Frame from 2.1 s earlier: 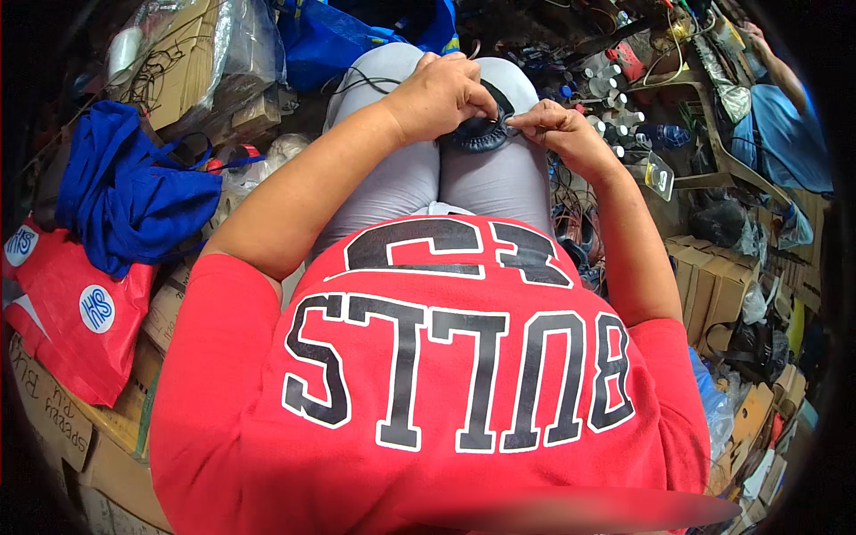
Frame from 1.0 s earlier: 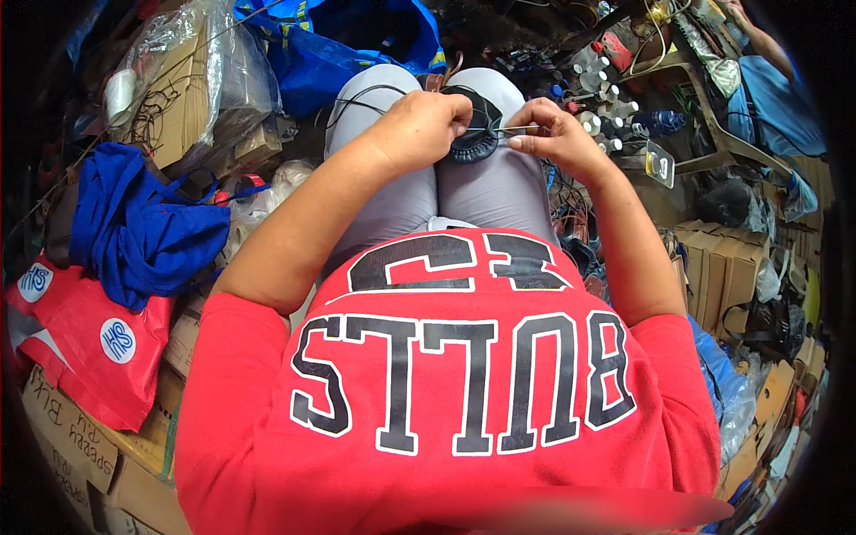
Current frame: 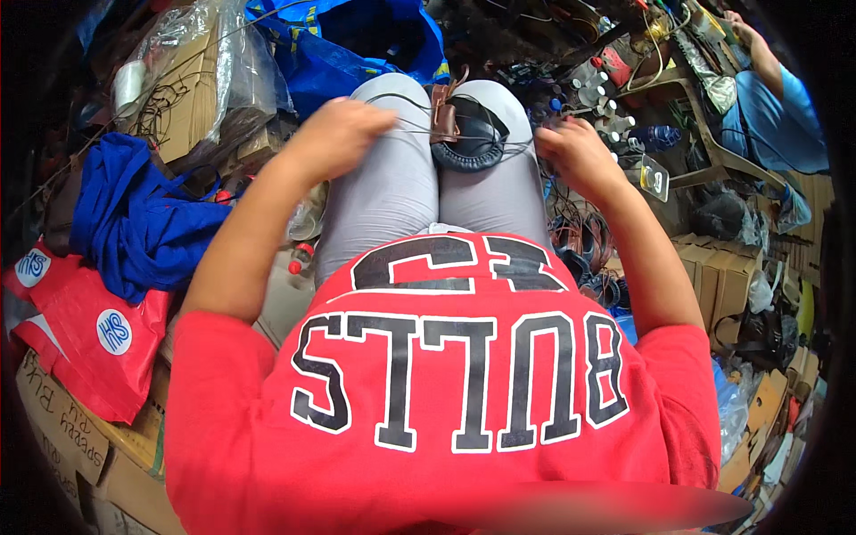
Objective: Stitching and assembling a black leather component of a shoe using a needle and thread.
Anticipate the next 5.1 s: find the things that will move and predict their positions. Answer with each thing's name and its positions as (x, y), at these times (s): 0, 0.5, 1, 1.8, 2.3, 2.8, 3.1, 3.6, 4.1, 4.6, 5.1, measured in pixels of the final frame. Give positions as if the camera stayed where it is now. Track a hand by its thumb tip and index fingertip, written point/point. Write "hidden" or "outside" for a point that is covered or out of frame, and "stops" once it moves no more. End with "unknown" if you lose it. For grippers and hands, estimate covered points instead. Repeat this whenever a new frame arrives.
black leather shoe upper: (468, 132) (468, 132) (468, 132) (468, 132) (464, 148) (459, 149) (455, 153) (452, 154) (444, 156) (450, 150) (460, 132)
black thread with needles: (508, 144) (494, 143) (503, 149) (514, 139) (505, 137) (501, 143) (499, 149) (494, 153) (483, 140) (483, 140) (497, 142)
left hand: (372, 131)/(383, 127) (463, 174)/(457, 193) (73, 134)/(63, 137) (360, 85)/(366, 72) (486, 137)/(485, 129) (490, 140)/(491, 136) (481, 146)/(493, 140) (470, 148)/(492, 146) (473, 140)/(485, 119) (476, 133)/(478, 112) (402, 117)/(408, 100)
right hand: (550, 152)/(548, 150) (527, 114)/(503, 131) (682, 274)/(685, 269) (568, 152)/(556, 134) (520, 136)/(512, 131) (509, 151)/(504, 146) (514, 162)/(505, 151) (518, 162)/(499, 152) (499, 151)/(486, 149) (493, 151)/(490, 145) (516, 130)/(523, 128)

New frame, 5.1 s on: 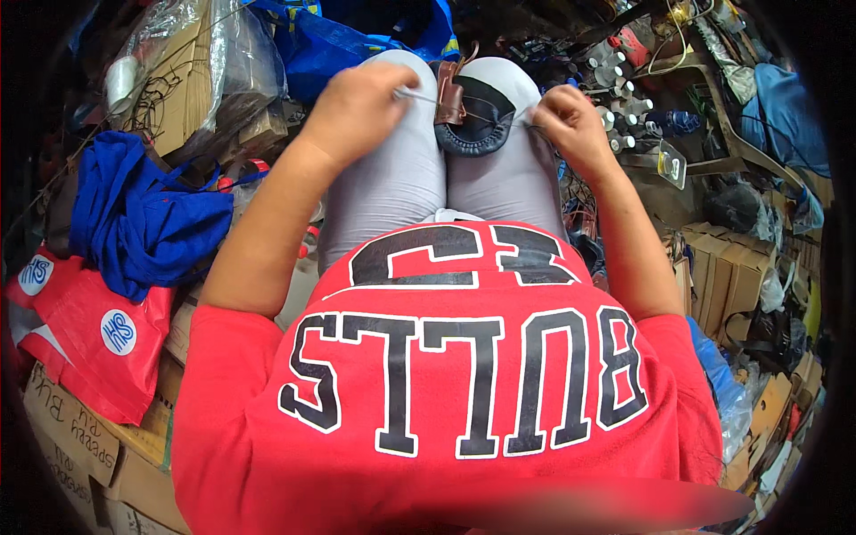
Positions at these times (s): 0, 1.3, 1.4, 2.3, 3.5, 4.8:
black leather shoe upper: (472, 116) (472, 116) (472, 116) (478, 123) (485, 139) (474, 128)
black thread with needles: (511, 123) (518, 126) (525, 125) (367, 103) (526, 148) (518, 130)
left hand: (407, 97)/(414, 79) (434, 29)/(423, 65) (394, 23)/(401, 55) (461, 156)/(460, 135) (518, 128)/(505, 118) (498, 117)/(508, 114)
right hand: (531, 110)/(538, 109) (576, 84)/(575, 117) (592, 87)/(586, 117) (499, 112)/(509, 119) (533, 159)/(556, 166) (539, 145)/(525, 128)

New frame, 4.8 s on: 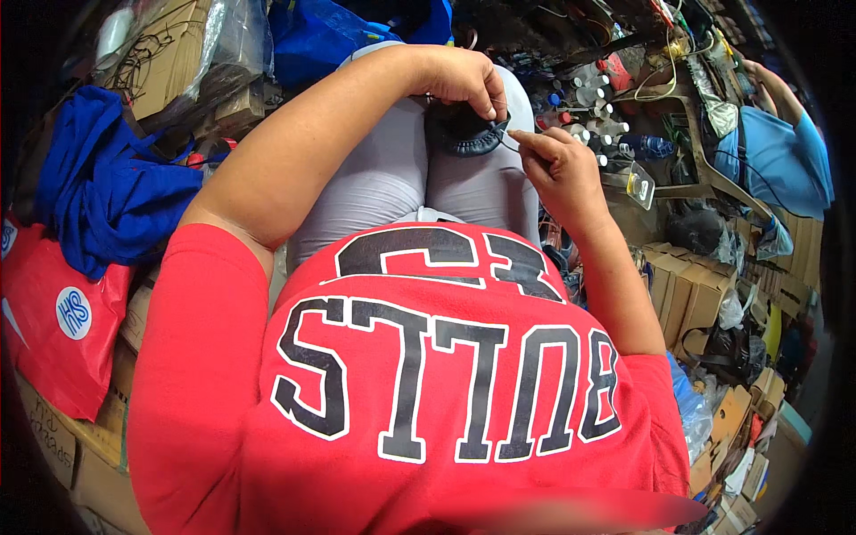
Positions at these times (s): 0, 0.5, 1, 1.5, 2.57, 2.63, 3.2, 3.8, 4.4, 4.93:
black leather shoe upper: (468, 128) (470, 127) (470, 125) (473, 118) (475, 119) (476, 119) (480, 130) (483, 133) (489, 124) (490, 122)
left hand: (489, 121)/(497, 120) (485, 123)/(504, 119) (486, 123)/(504, 119) (465, 73)/(495, 72) (454, 118)/(469, 117) (454, 119)/(469, 118) (470, 120)/(483, 121) (487, 128)/(485, 121) (475, 120)/(477, 116) (468, 123)/(470, 119)
right hand: (527, 153)/(515, 135) (530, 142)/(514, 130) (525, 150)/(515, 135) (514, 144)/(509, 129) (528, 149)/(503, 135) (531, 151)/(503, 134) (522, 150)/(503, 133) (501, 139)/(501, 132) (539, 164)/(541, 161) (517, 138)/(519, 136)

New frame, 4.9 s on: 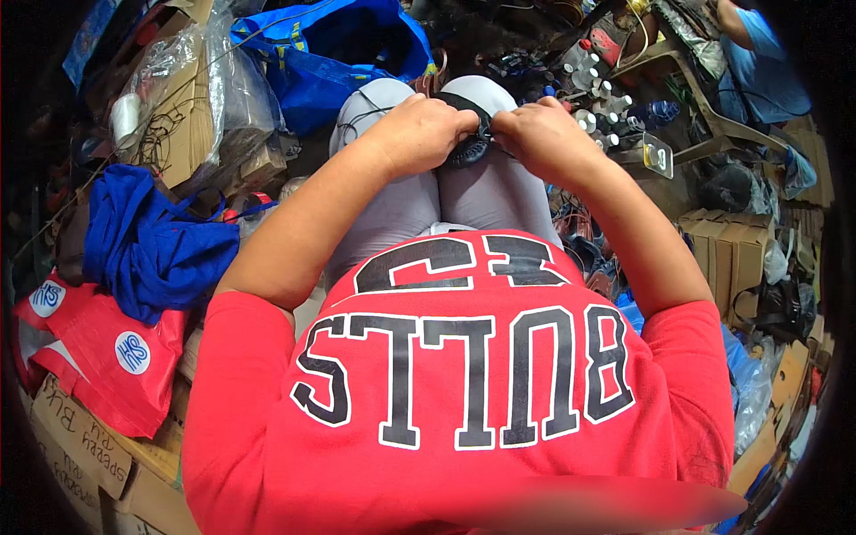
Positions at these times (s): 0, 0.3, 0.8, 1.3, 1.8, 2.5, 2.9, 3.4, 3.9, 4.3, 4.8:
black leather shoe upper: (468, 131) (455, 130) (455, 130) (455, 130) (455, 130) (460, 142) (457, 143) stops
black thread with needles: (490, 131) (506, 144) (507, 156) (500, 142) (499, 137) (498, 123) (493, 133) (493, 145) (487, 144) (480, 138) (478, 136)
left hand: (457, 136)/(459, 132) (369, 128)/(373, 126) (404, 104)/(420, 133) (72, 183)/(65, 185) (402, 142)/(393, 139) (477, 130)/(479, 122) (479, 136)/(480, 131) (465, 144)/(485, 138) (461, 147)/(484, 143) (460, 145)/(483, 133) (471, 137)/(479, 126)
right hand: (507, 139)/(510, 136) (555, 146)/(556, 144) (607, 67)/(586, 83) (700, 241)/(702, 236) (512, 140)/(519, 152) (514, 124)/(505, 117) (509, 137)/(499, 130) (506, 156)/(497, 143) (507, 149)/(493, 147) (501, 139)/(487, 140) (493, 149)/(487, 141)

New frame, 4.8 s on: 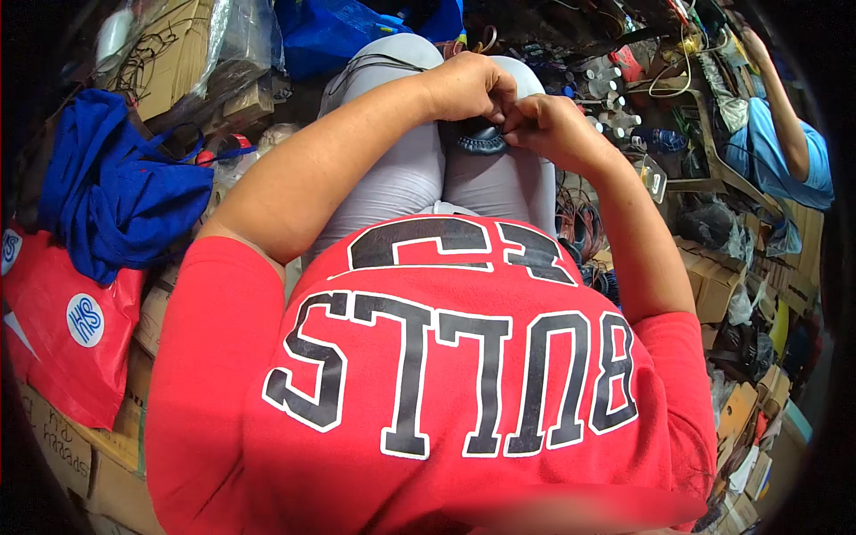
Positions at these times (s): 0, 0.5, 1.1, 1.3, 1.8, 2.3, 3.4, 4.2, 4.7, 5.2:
black leather shoe upper: (479, 130) (497, 113) (484, 101) (484, 101) (484, 101) (484, 108) (494, 110) (488, 138) (484, 127) (484, 128)
black thread with needles: (504, 123) (511, 133) (524, 119) (525, 121) (534, 123) (542, 132) (544, 161) (525, 151) (539, 142) (527, 142)
left hand: (497, 121)/(508, 113) (463, 122)/(468, 109) (435, 14)/(431, 57) (411, 17)/(403, 58) (412, 21)/(417, 59) (440, 132)/(454, 106) (482, 167)/(476, 141) (520, 137)/(515, 125) (511, 121)/(514, 117) (505, 121)/(516, 120)
right hand: (517, 140)/(512, 131) (523, 147)/(531, 139) (582, 84)/(581, 115) (589, 88)/(591, 123) (601, 99)/(592, 121) (552, 105)/(539, 69) (512, 121)/(513, 133) (530, 163)/(541, 171) (576, 172)/(577, 178) (554, 154)/(539, 137)

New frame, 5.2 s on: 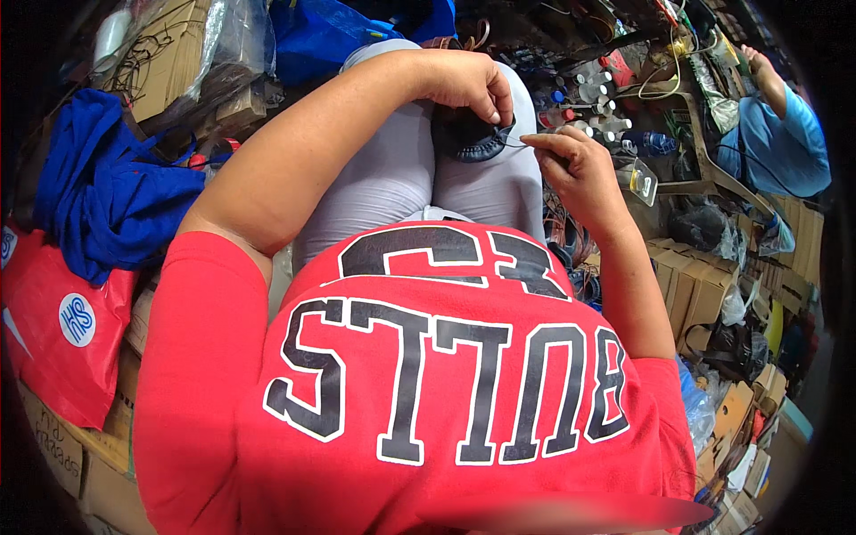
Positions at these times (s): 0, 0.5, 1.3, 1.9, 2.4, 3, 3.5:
black thread with needles: (515, 144) (510, 142) (509, 134) (509, 132) (501, 134) stops
left hand: (493, 124)/(504, 123) (497, 125)/(507, 123) (498, 125)/(510, 123) (490, 129)/(507, 125) (434, 105)/(474, 95) (465, 122)/(481, 118) (464, 126)/(482, 124)
right hand: (542, 157)/(527, 140) (529, 167)/(521, 147) (532, 154)/(521, 138) (524, 148)/(514, 135) (520, 164)/(510, 144) (535, 157)/(512, 139) (542, 162)/(510, 138)

